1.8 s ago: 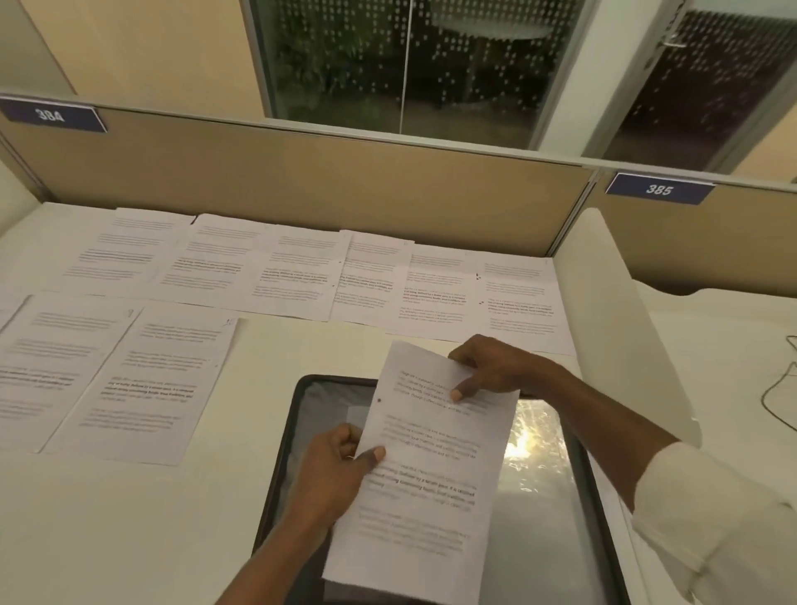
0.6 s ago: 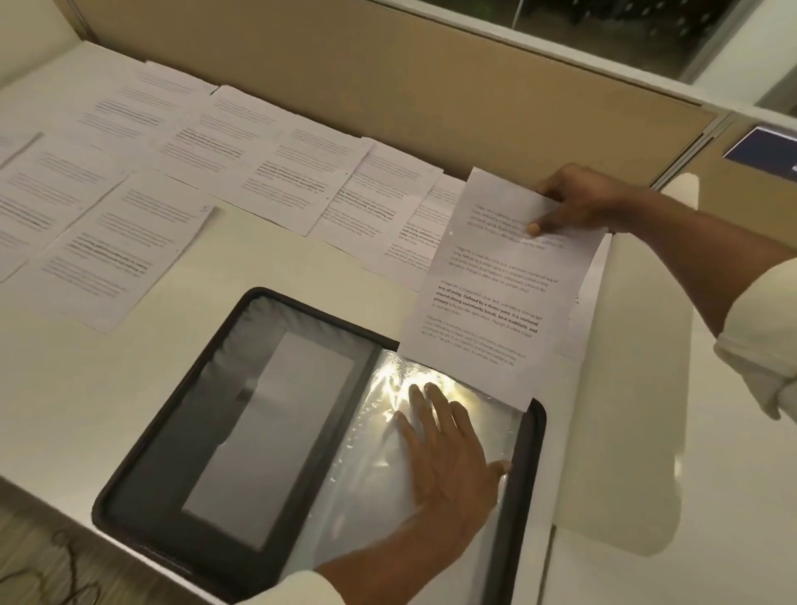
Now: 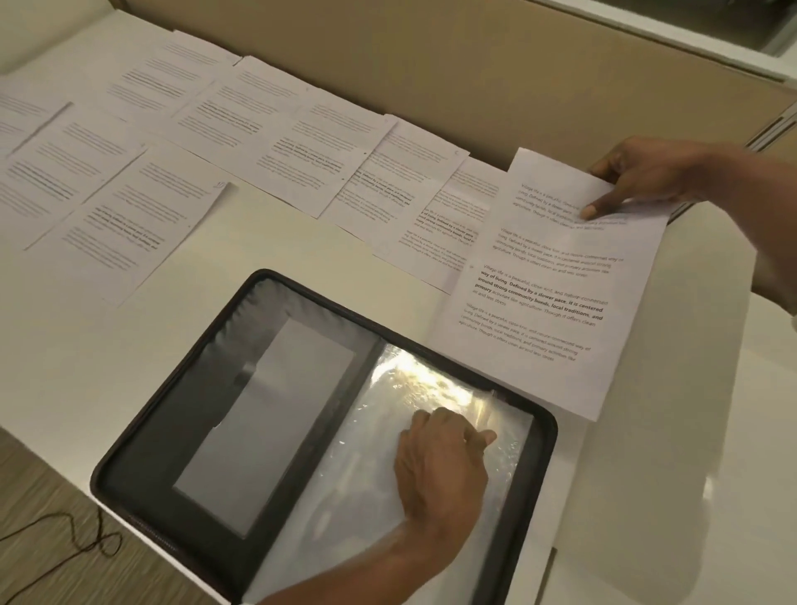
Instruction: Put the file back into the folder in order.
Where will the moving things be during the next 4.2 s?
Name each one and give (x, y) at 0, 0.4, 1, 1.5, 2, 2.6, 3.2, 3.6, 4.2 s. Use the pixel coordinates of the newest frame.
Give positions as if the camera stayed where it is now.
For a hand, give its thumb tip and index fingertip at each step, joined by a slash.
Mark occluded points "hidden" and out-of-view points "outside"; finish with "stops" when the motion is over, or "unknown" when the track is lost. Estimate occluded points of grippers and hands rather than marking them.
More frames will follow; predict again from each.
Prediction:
printed paper sheet: (548, 281) (551, 278) (538, 277) (491, 297) (471, 306) (470, 319) (475, 339) (469, 351) (465, 365)
clear plastic sleeve: (386, 493) (386, 492) (384, 493) (377, 496) (377, 500) (372, 500) (358, 511) (353, 514) (361, 508)
left hand: (492, 430)/(480, 438) (465, 426)/(459, 438) (490, 457)/(461, 464) (495, 452)/(469, 456) (497, 469)/(475, 453) (493, 475)/(475, 452) (489, 448)/(458, 430) (492, 493)/(451, 408) (490, 508)/(453, 421)
right hand: (584, 222)/(576, 210) (587, 219)/(583, 210) (567, 216)/(557, 207) (514, 235)/(509, 219) (490, 254)/(490, 242) (499, 251)/(500, 248) (512, 285)/(523, 282) (514, 303)/(532, 294) (524, 320)/(528, 305)

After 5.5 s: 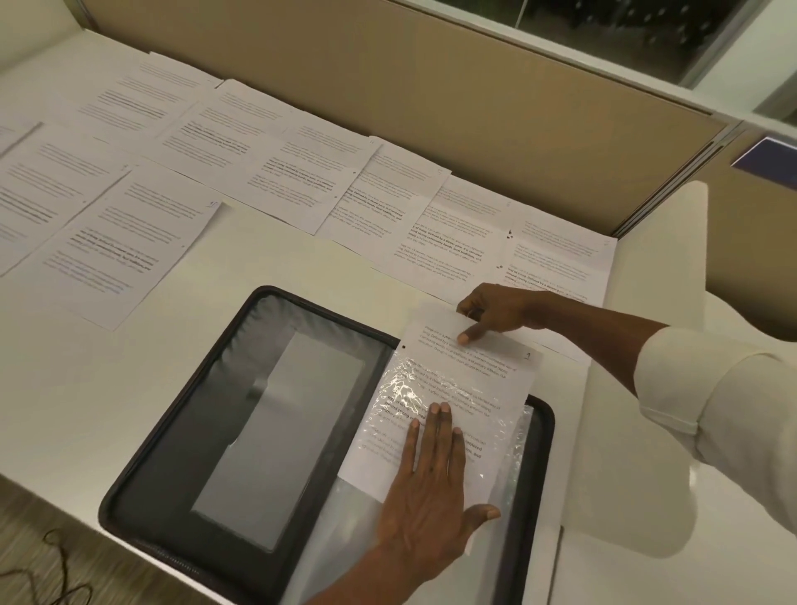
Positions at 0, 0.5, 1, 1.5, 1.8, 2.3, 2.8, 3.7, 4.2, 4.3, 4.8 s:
printed paper sheet: (442, 409) (439, 415) (430, 453) (428, 453) (426, 468) (420, 482) (413, 505) (407, 521) (407, 527) stops
left hand: (496, 501)/(448, 428) (467, 510)/(421, 436) (468, 514)/(423, 440) (445, 534)/(402, 455) (441, 551)/(400, 464) (437, 563)/(399, 474) (434, 564)/(397, 481) (436, 568)/(401, 477) (440, 563)/(401, 481) (441, 559)/(401, 487) (447, 549)/(403, 509)
right hand: (456, 340)/(460, 337) (456, 329)/(461, 327) (449, 361)/(454, 355) (426, 386)/(434, 350) (428, 382)/(427, 350) (416, 381)/(421, 350) (416, 395)/(415, 353) (427, 408)/(419, 352) (433, 407)/(434, 360) (445, 412)/(452, 376) (475, 413)/(507, 385)

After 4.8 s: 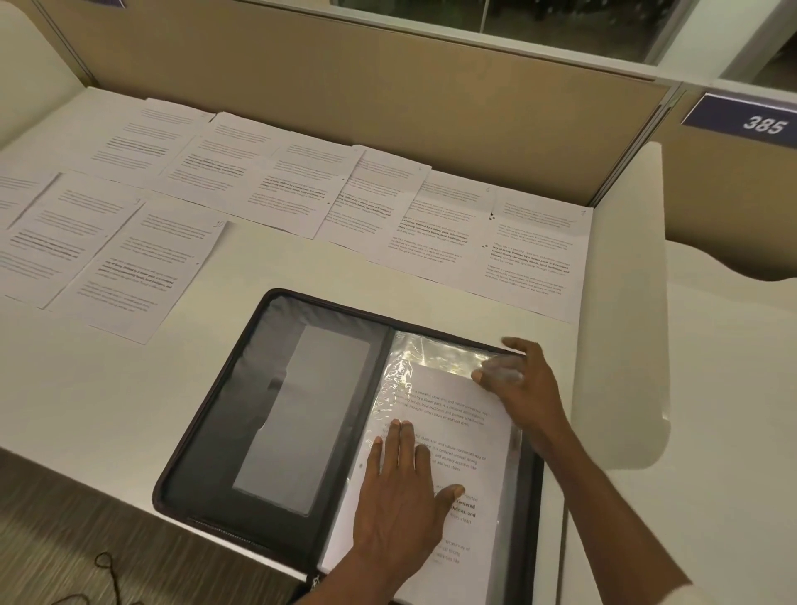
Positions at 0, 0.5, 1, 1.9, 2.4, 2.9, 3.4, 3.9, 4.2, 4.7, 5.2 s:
printed paper sheet: (423, 484) (421, 476) (322, 441) (261, 442) (249, 460) stops
printed paper sheet: (144, 143) (144, 143) (144, 143) (144, 143) (144, 143) (144, 143) (144, 143) (144, 143) (142, 144) (142, 143) (115, 118)
clear plastic sleeve: (426, 472) (426, 464) (336, 414) (311, 431) (330, 354) stops
left hand: (463, 495)/(421, 470) (506, 512)/(441, 433) (306, 416)/(304, 435) (225, 418)/(199, 419) (187, 392)/(164, 405) (119, 294)/(98, 308) (52, 179)/(32, 187) (85, 137)/(74, 146) (106, 138)/(91, 143) (109, 140)/(96, 143) (59, 126)/(63, 119)
right hand: (474, 372)/(501, 345) (465, 470)/(460, 455) (356, 447)/(350, 425) (260, 455)/(289, 421) (213, 425)/(218, 414) (132, 303)/(146, 298) (84, 184)/(91, 181) (117, 144)/(155, 148) (130, 150)/(158, 153) (135, 157)/(163, 151) (125, 137)/(149, 143)

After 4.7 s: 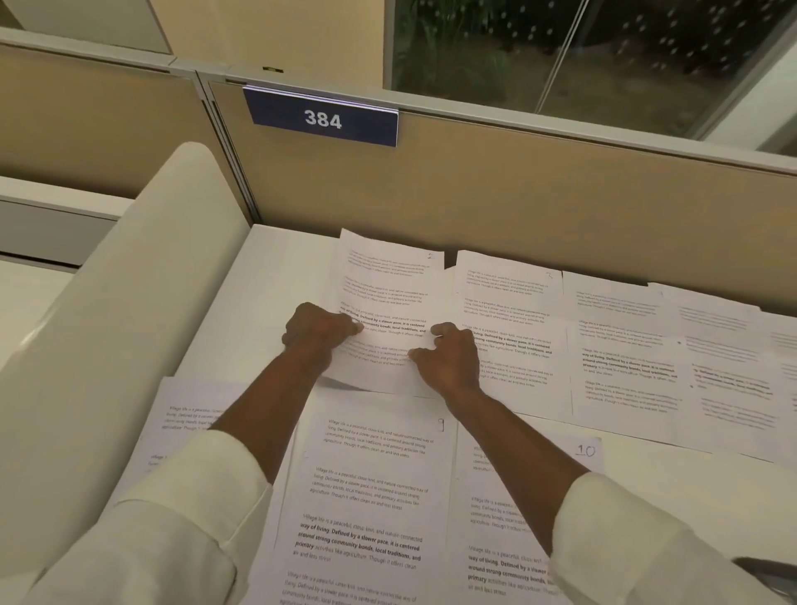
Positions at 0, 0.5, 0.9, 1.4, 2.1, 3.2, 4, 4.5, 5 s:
printed paper sheet: (386, 314) (374, 297) (408, 382) outside outside outside outside outside outside
left hand: (363, 327)/(333, 328) (337, 338)/(325, 320) (371, 414)/(366, 388) outside outside outside outside outside outside
right hand: (411, 350)/(432, 329) (413, 332)/(434, 330) (473, 409)/(483, 397) outside outside outside outside outside outside

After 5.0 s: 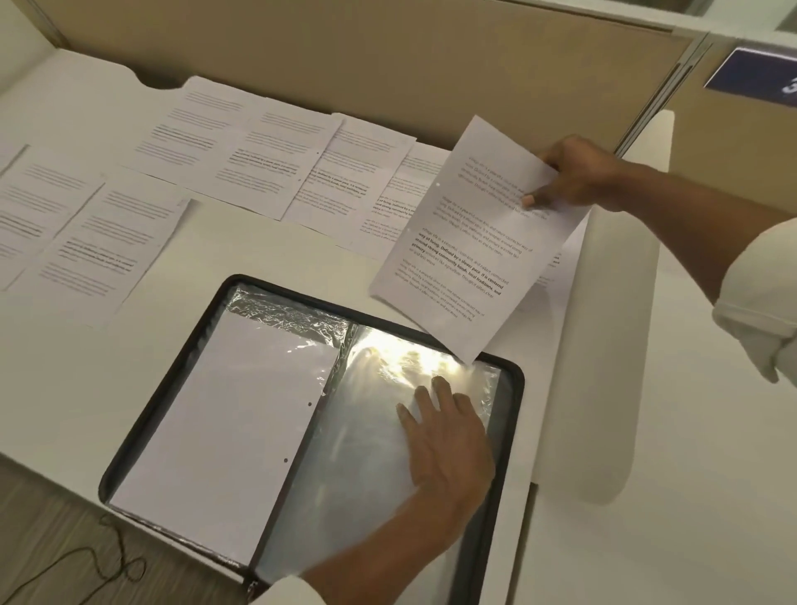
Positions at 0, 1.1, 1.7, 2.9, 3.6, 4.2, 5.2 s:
printed paper sheet: (479, 237) (490, 247) (499, 250) (444, 287) (438, 285) (433, 293) (430, 298)
left hand: (476, 443)/(452, 411) (469, 399)/(443, 413) (434, 399)/(418, 413) (456, 419)/(447, 427) (459, 439)/(457, 435) (471, 459)/(463, 433) (462, 441)/(457, 419)
right hand: (525, 210)/(524, 192) (533, 213)/(526, 196) (529, 201)/(525, 190) (456, 215)/(460, 206) (468, 254)/(478, 244) (478, 296)/(478, 289) (472, 298)/(470, 288)

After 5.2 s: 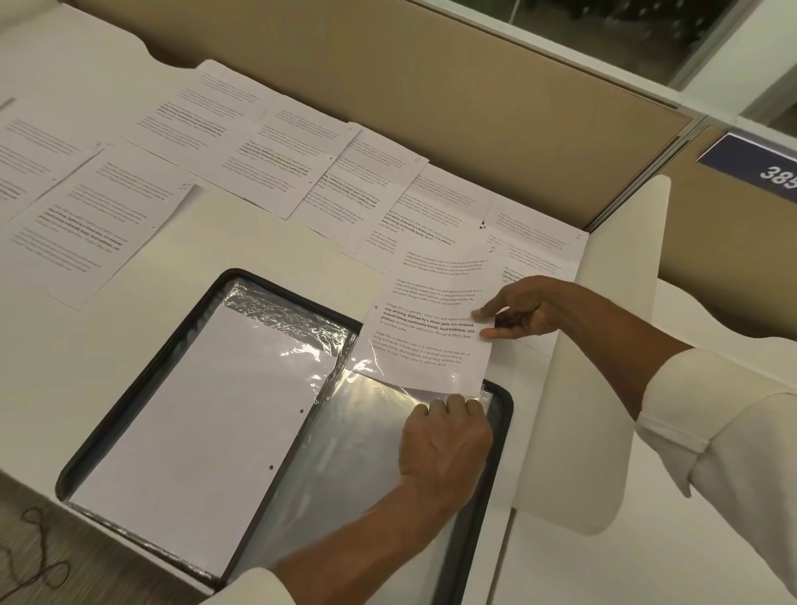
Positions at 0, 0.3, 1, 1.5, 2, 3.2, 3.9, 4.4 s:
printed paper sheet: (433, 318) (432, 320) (437, 332) (435, 330) (426, 346) (402, 409) (389, 450) (380, 449)
clear plastic sleeve: (361, 474) (359, 476) (377, 466) (377, 466) (377, 466) (377, 466) (385, 466) (371, 474)
left hand: (453, 463)/(453, 440) (465, 452)/(452, 437) (390, 341)/(378, 350) (397, 309)/(382, 297) (400, 305)/(376, 293) (373, 335)/(366, 308) (361, 506)/(334, 425) (341, 567)/(314, 474)
right hand: (475, 323)/(473, 313) (476, 340)/(472, 332) (474, 334)/(489, 338) (476, 342)/(483, 340) (482, 336)/(491, 333) (440, 329)/(437, 315) (401, 363)/(409, 335) (389, 373)/(396, 320)

